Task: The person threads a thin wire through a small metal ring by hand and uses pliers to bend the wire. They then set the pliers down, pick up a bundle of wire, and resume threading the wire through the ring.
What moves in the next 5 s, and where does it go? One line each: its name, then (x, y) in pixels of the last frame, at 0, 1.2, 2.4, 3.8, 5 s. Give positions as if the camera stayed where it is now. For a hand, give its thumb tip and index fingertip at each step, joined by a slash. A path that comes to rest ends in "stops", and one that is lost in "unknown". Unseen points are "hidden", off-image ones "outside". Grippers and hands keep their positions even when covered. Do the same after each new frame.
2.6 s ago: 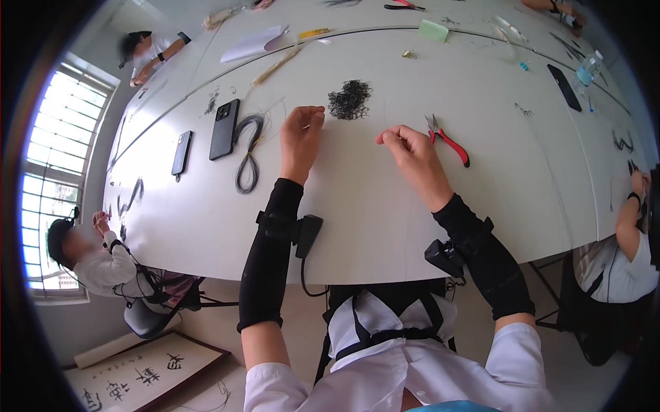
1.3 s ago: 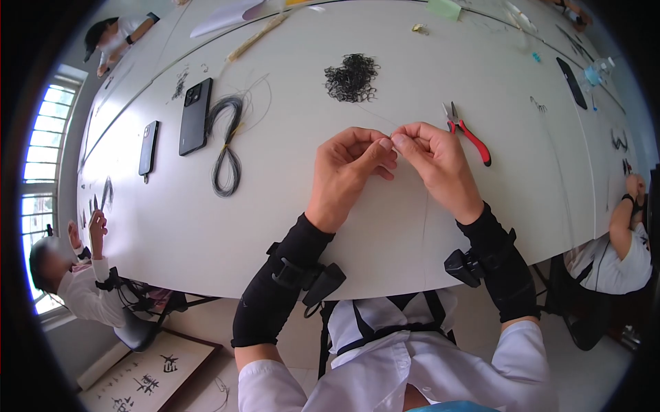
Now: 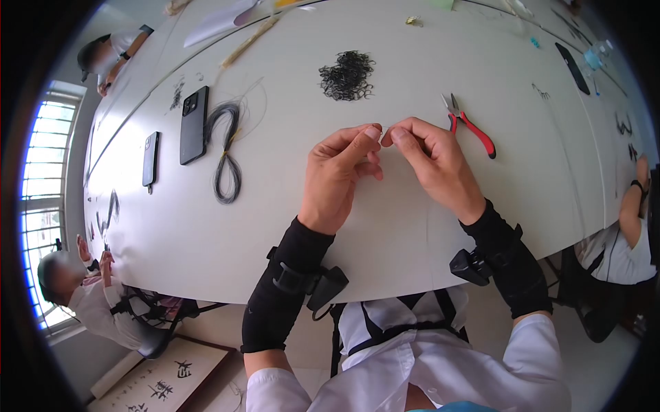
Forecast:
thin wire strand: (426, 211) (402, 207) (405, 216) (398, 212) (379, 188)
left hand: (370, 130)/(381, 129) (387, 138)/(389, 148) (375, 135)/(385, 144) (395, 146)/(392, 157) (372, 136)/(380, 139)
right hand: (395, 133)/(392, 144) (406, 135)/(403, 124) (391, 152)/(388, 159) (402, 138)/(395, 142) (383, 179)/(385, 184)

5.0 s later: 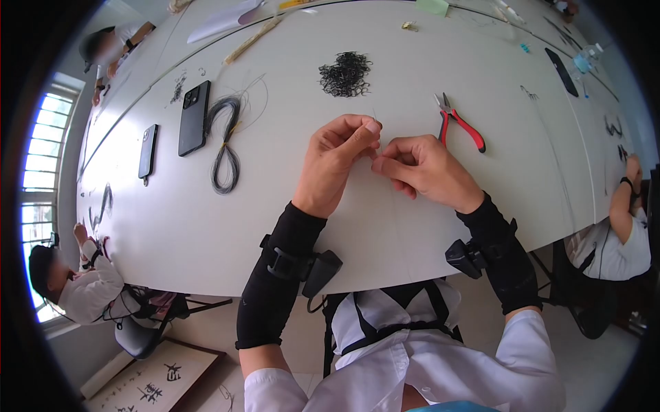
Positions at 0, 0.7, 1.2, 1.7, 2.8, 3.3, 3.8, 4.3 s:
thin wire strand: (375, 175) (505, 122) (428, 183) (416, 178) (418, 180) (400, 182) (406, 180) (470, 149)
small dark metal ring: (379, 124) (389, 138) (396, 150) (385, 149) (380, 144) (380, 146) (380, 151) (380, 156)
left hand: (369, 125)/(376, 129) (365, 152)/(362, 156) (391, 155)/(389, 153) (376, 151)/(377, 149) (373, 147)/(373, 143) (373, 151)/(370, 148) (383, 146)/(378, 147) (372, 157)/(374, 150)
right hand: (379, 167)/(381, 173) (598, 101)/(584, 81) (423, 122)/(410, 120) (398, 143)/(391, 141) (402, 137)/(396, 141) (387, 145)/(386, 147) (393, 143)/(391, 145) (397, 149)/(396, 150)

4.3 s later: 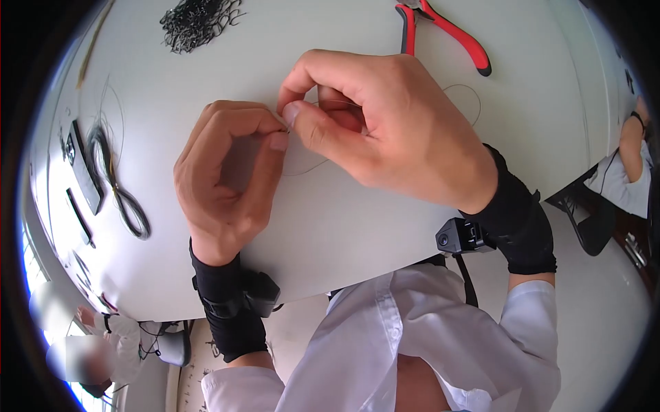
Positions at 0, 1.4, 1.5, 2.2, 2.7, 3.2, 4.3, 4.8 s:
thin wire strand: (469, 89) (420, 173) (419, 175) (422, 176) (429, 175) (394, 192) (379, 179) (364, 171)
small dark metal ring: (287, 131) (283, 128) (282, 129) (281, 126) (283, 131) (237, 127) (248, 126) (244, 119)
left hand: (274, 135)/(269, 129) (273, 144)/(269, 136) (275, 147)/(271, 139) (272, 143)/(268, 132) (274, 144)/(270, 137) (229, 137)/(225, 129) (241, 141)/(240, 132) (237, 135)/(231, 126)
right hand: (310, 118)/(311, 116) (437, 285)/(436, 274) (438, 286)/(437, 276) (444, 281)/(442, 270) (460, 285)/(454, 271) (221, 73)/(224, 94) (281, 87)/(254, 89) (274, 83)/(294, 74)

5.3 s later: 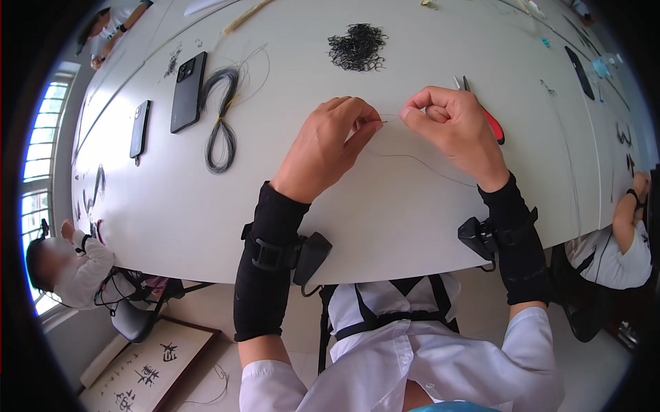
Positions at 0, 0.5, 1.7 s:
right hand: (408, 114)/(412, 121) (408, 116)/(412, 122) (393, 123)/(393, 130)

